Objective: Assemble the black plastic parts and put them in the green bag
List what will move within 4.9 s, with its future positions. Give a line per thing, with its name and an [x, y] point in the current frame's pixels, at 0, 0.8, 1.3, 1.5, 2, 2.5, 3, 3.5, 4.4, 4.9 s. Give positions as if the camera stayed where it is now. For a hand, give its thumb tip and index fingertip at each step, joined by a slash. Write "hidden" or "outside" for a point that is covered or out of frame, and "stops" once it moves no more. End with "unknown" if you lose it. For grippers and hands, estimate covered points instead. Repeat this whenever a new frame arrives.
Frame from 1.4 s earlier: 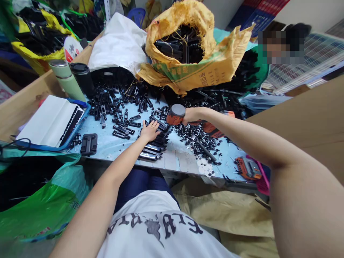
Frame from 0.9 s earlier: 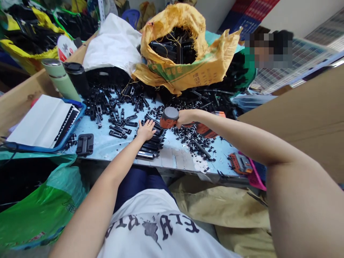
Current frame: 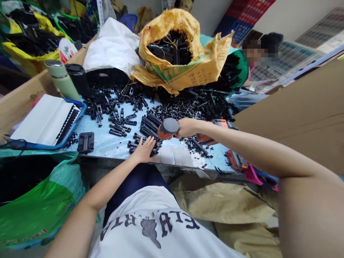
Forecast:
orange cordless drill: [185, 130] [180, 140] [233, 147] [231, 146] stops
bunch of assembled black plastic parts: [147, 135] [147, 135] [147, 135] [147, 135] [147, 135] [147, 135] [147, 135] [147, 135] [148, 134] [144, 154]
left hand: [157, 155]/[155, 139] [153, 155]/[152, 141] [155, 154]/[154, 139] [155, 154]/[154, 139] [141, 148]/[139, 142] [192, 152]/[188, 145] [191, 147]/[191, 152] [137, 148]/[135, 144] [139, 163]/[138, 164] [140, 160]/[139, 159]
right hand: [178, 137]/[178, 135] [176, 152]/[175, 149] [229, 138]/[233, 139] [230, 138]/[234, 140] [234, 139]/[237, 144] [215, 178]/[207, 179] [212, 176]/[202, 179] [163, 158]/[166, 166] [157, 122]/[155, 118] [147, 147]/[143, 137]

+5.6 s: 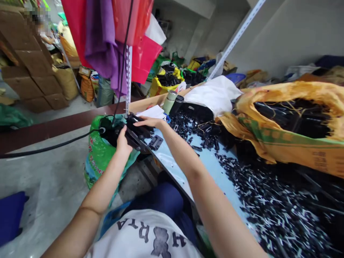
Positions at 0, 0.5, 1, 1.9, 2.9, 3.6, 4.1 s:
bunch of assembled black plastic parts: [134, 132] [118, 141] [119, 140] hidden hidden hidden hidden
small black plastic link: hidden hidden hidden [193, 178] [204, 184] [222, 196] [239, 208]
long black plastic housing: hidden hidden hidden hidden [232, 204] [227, 212] [236, 222]
left hand: [126, 126]/[130, 126] [105, 134]/[103, 133] [175, 149]/[173, 143] [190, 179]/[195, 176] [203, 185]/[211, 183] [219, 198]/[221, 190] [239, 211]/[245, 207]
right hand: [135, 127]/[134, 122] [129, 150]/[129, 144] [186, 188]/[183, 187] [203, 128]/[203, 126] [236, 211]/[246, 201] [239, 210]/[234, 195] [246, 216]/[241, 199]

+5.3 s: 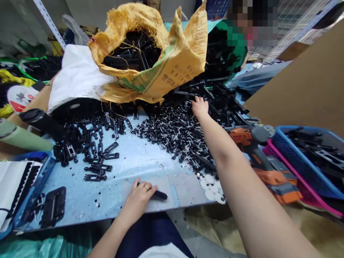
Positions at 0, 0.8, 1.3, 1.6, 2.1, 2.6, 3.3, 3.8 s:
long black plastic housing: [153, 193] [150, 188] [145, 195] [149, 190] [151, 187] [150, 187] [158, 189] [159, 189]
black plastic base frame: hidden [173, 215] [176, 219] [174, 211] [173, 208] [173, 208] [166, 210] [166, 205]
left hand: [148, 193]/[158, 187] [152, 196]/[155, 184] [165, 206]/[158, 190] [164, 189]/[161, 176] [149, 145]/[151, 144] [133, 194]/[134, 194] [161, 202]/[160, 189] [162, 207]/[160, 187]
right hand: [195, 105]/[192, 103] [174, 206]/[174, 197] [174, 204]/[172, 197] [174, 201]/[174, 193] [172, 160]/[171, 158] [179, 194]/[174, 190] [171, 189]/[171, 193] [171, 201]/[165, 189]

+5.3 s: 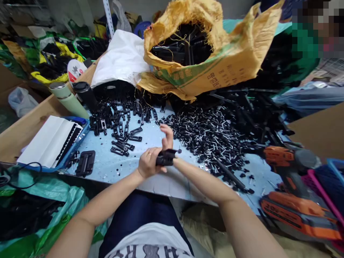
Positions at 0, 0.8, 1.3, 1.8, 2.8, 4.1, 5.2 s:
long black plastic housing: [166, 158] [155, 143] stops
small black plastic link: hidden [142, 128] [154, 170] [161, 171] hidden hidden hidden
long black plastic housing: hidden [166, 113] [164, 177] [168, 180] [163, 172] hidden [156, 178]
left hand: [166, 175]/[163, 153] [142, 133]/[142, 130] [154, 172]/[156, 164] [159, 175]/[161, 163] [161, 183]/[163, 173] unknown
right hand: [162, 133]/[160, 126] [165, 117]/[164, 112] [164, 181]/[161, 169] [166, 178]/[164, 161] [207, 100]/[219, 92] [237, 115]/[252, 110] [197, 181]/[195, 183]

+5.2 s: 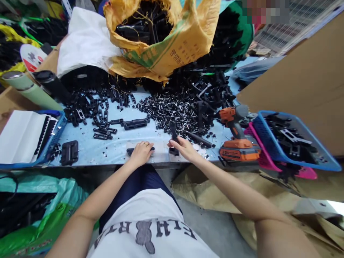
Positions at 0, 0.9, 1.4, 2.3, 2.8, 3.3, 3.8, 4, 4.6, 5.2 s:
long black plastic housing: [140, 150] [140, 153] [150, 147] [150, 147] [148, 147] [152, 148] [163, 193] [156, 172] [133, 130] [133, 130]
black plastic base frame: [174, 139] [159, 154] [163, 151] [165, 151] [165, 151] [159, 151] [177, 196] [162, 169] hidden hidden
left hand: [152, 152]/[153, 146] [156, 160]/[152, 150] [160, 130]/[161, 128] [137, 144]/[137, 145] [136, 148]/[139, 145] [153, 156]/[154, 146] [147, 178]/[159, 179] [148, 174]/[158, 155] [128, 108]/[123, 103] [116, 105]/[116, 107]
right hand: [170, 143]/[171, 147] [163, 156]/[163, 152] [168, 147]/[168, 145] [167, 132]/[166, 134] [161, 141]/[161, 142] [161, 154]/[158, 146] [172, 174]/[161, 181] unknown

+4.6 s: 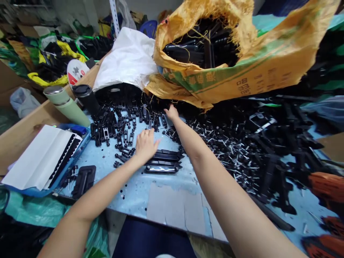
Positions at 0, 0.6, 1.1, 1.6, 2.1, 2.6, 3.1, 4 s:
small black plastic link: hidden [144, 132] [173, 199] [165, 202] [180, 212] hidden hidden hidden
long black plastic housing: hidden [185, 193] [187, 207] [187, 210] [192, 221] [182, 212] [180, 210] [169, 205]
black plastic base frame: hidden hidden hidden hidden hidden hidden [278, 170] [199, 220]
left hand: [160, 139]/[154, 130] [146, 133]/[145, 135] [171, 206]/[171, 189] [165, 209]/[165, 194] [181, 222]/[181, 202] [176, 214]/[175, 194] [173, 206]/[184, 202] [182, 211]/[185, 200]
right hand: [165, 110]/[169, 106] [205, 200]/[198, 188] [188, 199]/[179, 182] [194, 222]/[189, 203] [191, 222]/[182, 196] [185, 215]/[181, 189] [276, 182]/[263, 178] [208, 232]/[201, 213]

